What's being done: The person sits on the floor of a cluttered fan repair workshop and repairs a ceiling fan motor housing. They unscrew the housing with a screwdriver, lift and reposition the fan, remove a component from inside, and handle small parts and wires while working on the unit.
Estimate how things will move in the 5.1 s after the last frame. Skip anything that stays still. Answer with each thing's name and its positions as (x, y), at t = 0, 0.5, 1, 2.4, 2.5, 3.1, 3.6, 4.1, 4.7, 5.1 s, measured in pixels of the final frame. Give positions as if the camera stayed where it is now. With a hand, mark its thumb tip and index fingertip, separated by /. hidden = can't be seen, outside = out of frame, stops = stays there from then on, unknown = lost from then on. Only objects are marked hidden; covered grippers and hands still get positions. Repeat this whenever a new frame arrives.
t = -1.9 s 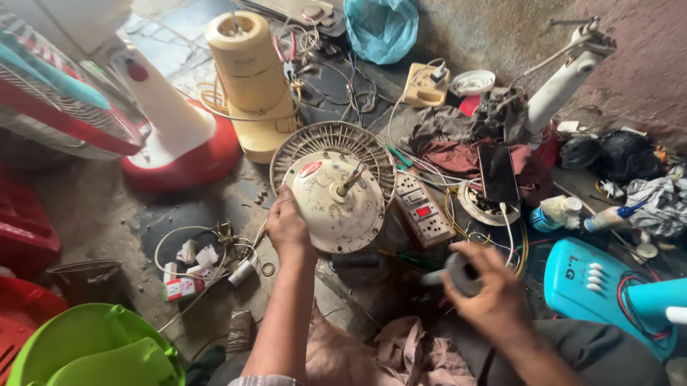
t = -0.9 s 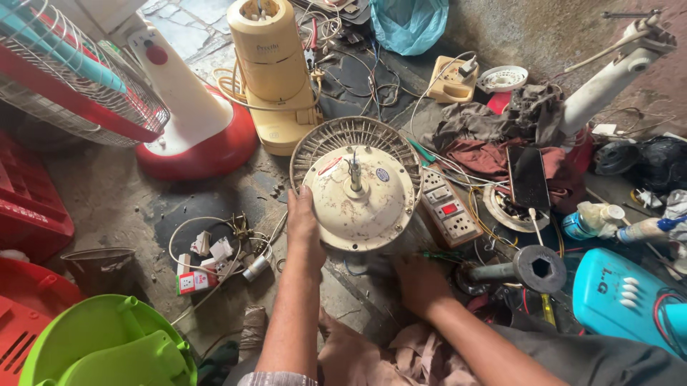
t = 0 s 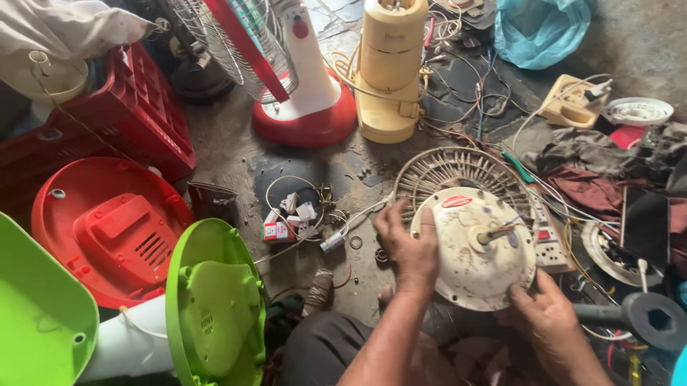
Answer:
small metal screw: hidden hidden hidden (447, 294) (472, 297) (550, 233) (558, 225) (549, 252) hidden hidden
left hand: (426, 208)/(403, 198) (328, 213)/(325, 211) (331, 216)/(330, 218) (435, 297)/(444, 299) (461, 295)/(472, 300) (380, 199)/(382, 186) (270, 191)/(270, 182) (346, 259)/(323, 247) (319, 217)/(317, 215) (346, 223)/(333, 223)
right hand: (512, 287)/(512, 261) (541, 289)/(530, 272) (531, 313)/(527, 299) (457, 319)/(460, 298) (482, 316)/(488, 297) (560, 245)/(557, 234) (565, 236)/(570, 235) (560, 254)/(559, 247) (562, 258)/(572, 262) (561, 258)/(563, 250)

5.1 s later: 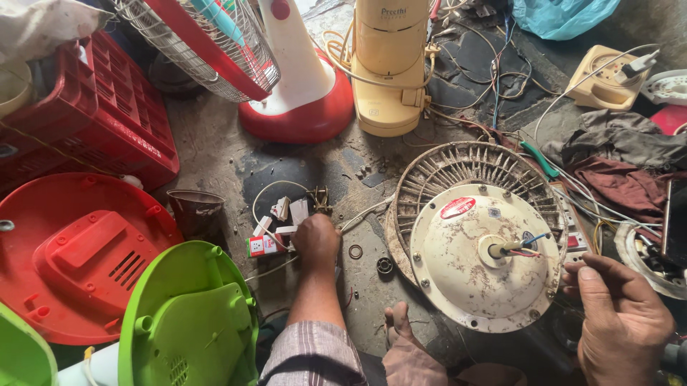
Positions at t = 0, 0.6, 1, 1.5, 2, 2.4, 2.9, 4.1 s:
small metal screw: hidden (459, 340) (501, 371) (573, 263) hidden hidden hidden hidden
left hand: (341, 224)/(327, 223) (435, 300)/(435, 293) (487, 364)/(485, 356) (428, 228)/(425, 219) (413, 224)/(411, 208) (412, 223)/(412, 208) (410, 223)/(411, 207) (407, 219)/(412, 205)
right hand: (586, 274)/(588, 264) (461, 362)/(469, 344) (512, 371)/(500, 355) (587, 282)/(592, 266) (551, 248)/(554, 230) (545, 248)/(549, 234) stops

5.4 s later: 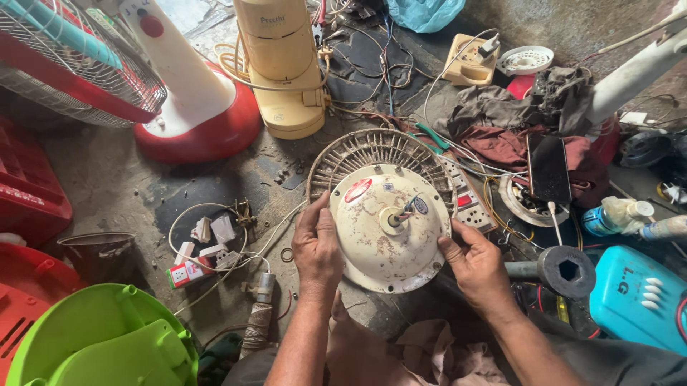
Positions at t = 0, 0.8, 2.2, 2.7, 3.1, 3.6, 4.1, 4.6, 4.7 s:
yellow-handled screwdriver: (562, 309) (562, 309) (570, 306) (568, 264) (406, 281) (424, 281) (486, 267) (423, 290) (415, 287)
left hand: (324, 212)/(328, 196) (374, 321)/(378, 315) (322, 201)/(324, 187) (324, 198)/(328, 183) (327, 197)/(330, 181) (329, 197)/(332, 181) (328, 197)/(332, 183) (329, 198)/(335, 197) (330, 197)/(339, 208)
right hand: (442, 241)/(441, 219) (404, 359)/(404, 347) (571, 303)/(559, 290) (540, 290)/(538, 270) (399, 296)/(400, 277) (420, 280)/(422, 271) (489, 268)/(483, 258) (411, 294)/(416, 277) (400, 293)/(404, 278)

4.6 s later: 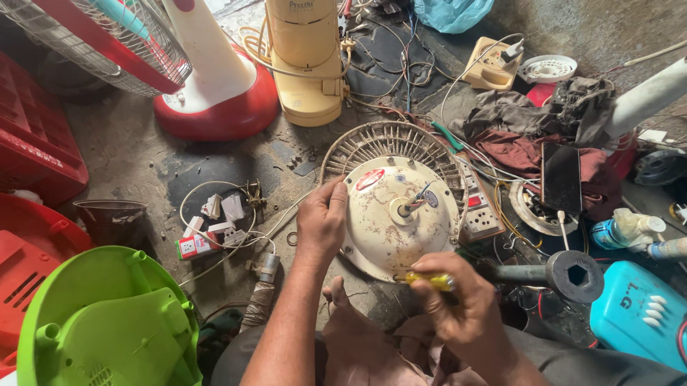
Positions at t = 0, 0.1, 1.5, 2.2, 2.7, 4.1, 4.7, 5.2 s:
yellow-handled screwdriver: (429, 280) (421, 277) (520, 289) (445, 275) (431, 295) (420, 291) (420, 293) (430, 279)
left hand: (341, 185)/(347, 186) (343, 184)/(350, 197) (344, 194)/(352, 209) (399, 270)/(387, 261) (308, 177)/(310, 198) (351, 190)/(350, 203) (351, 190)/(351, 203) (277, 172)/(333, 169)
right hand: (417, 284)/(422, 268) (405, 281)/(411, 267) (504, 288)/(500, 276) (409, 276)/(403, 259) (416, 292)/(413, 276) (399, 290)/(404, 279) (402, 288)/(410, 279) (407, 261)/(410, 244)

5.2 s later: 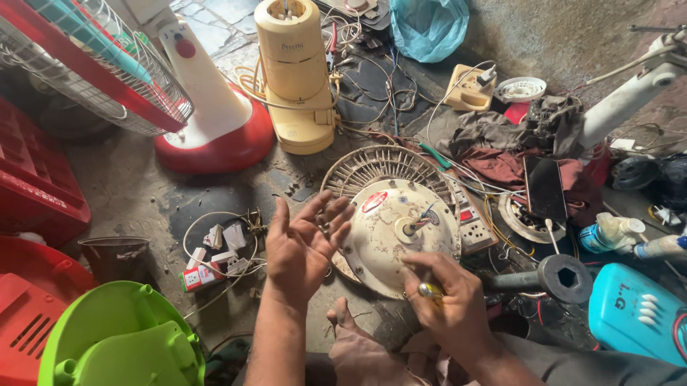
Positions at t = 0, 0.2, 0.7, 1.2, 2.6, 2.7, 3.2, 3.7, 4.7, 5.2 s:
yellow-handled screwdriver: (429, 291) (384, 256) (393, 252) (388, 255) (476, 318) (475, 317) (486, 268) (475, 275) (475, 275) (494, 253)
small metal screw: (325, 227) (340, 226) (373, 232) (365, 238) (438, 302) (438, 301) (444, 259) (440, 277) (439, 268) hidden
left hand: (277, 199)/(330, 193) (288, 194)/(351, 188) (358, 223)/(379, 198) (353, 224)/(367, 204) (269, 229)/(268, 231) (264, 232)/(264, 234) (321, 202)/(324, 186) (429, 274)/(432, 269) (432, 293)/(441, 275) (402, 267)/(399, 255)
right hand: (406, 276)/(408, 260) (369, 243)/(369, 216) (375, 247)/(384, 229) (377, 253)/(377, 235) (443, 317)/(446, 308) (443, 314)/(445, 307) (459, 274)/(454, 263) (457, 283)/(447, 272) (448, 282)/(441, 264) (463, 255)/(462, 242)

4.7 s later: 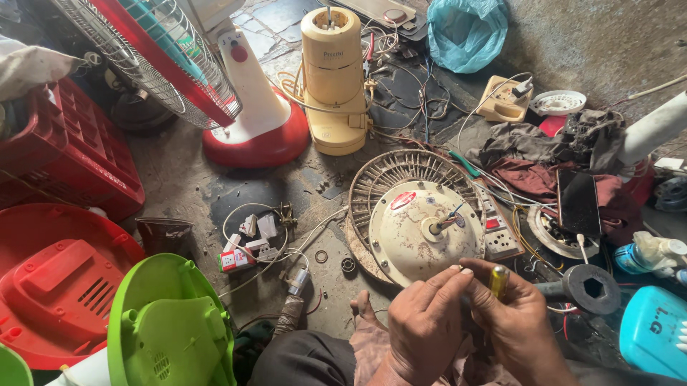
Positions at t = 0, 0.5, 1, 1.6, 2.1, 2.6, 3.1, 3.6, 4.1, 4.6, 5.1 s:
yellow-handled screwdriver: (498, 281) (519, 261) (486, 214) (497, 225) (496, 226) (498, 228) (494, 226) (499, 231) (498, 229) (511, 253) (518, 271)
left hand: (453, 291)/(463, 274) (425, 264)/(423, 253) (384, 249)/(362, 229) (385, 246)/(363, 225) (385, 245)/(365, 224) (379, 238)/(363, 219) (377, 234)/(365, 213) (378, 237)/(364, 214) (379, 235)/(365, 214) (303, 281)/(287, 271) (301, 271)/(302, 271)
right hand: (470, 285)/(464, 268) (487, 260)/(487, 248) (476, 216)/(483, 208) (479, 223)/(480, 211) (479, 222)/(481, 212) (480, 224)/(484, 214) (479, 227)/(484, 222) (481, 228)/(484, 225) (479, 229)/(482, 225) (491, 247)/(497, 236) (497, 268)/(503, 252)

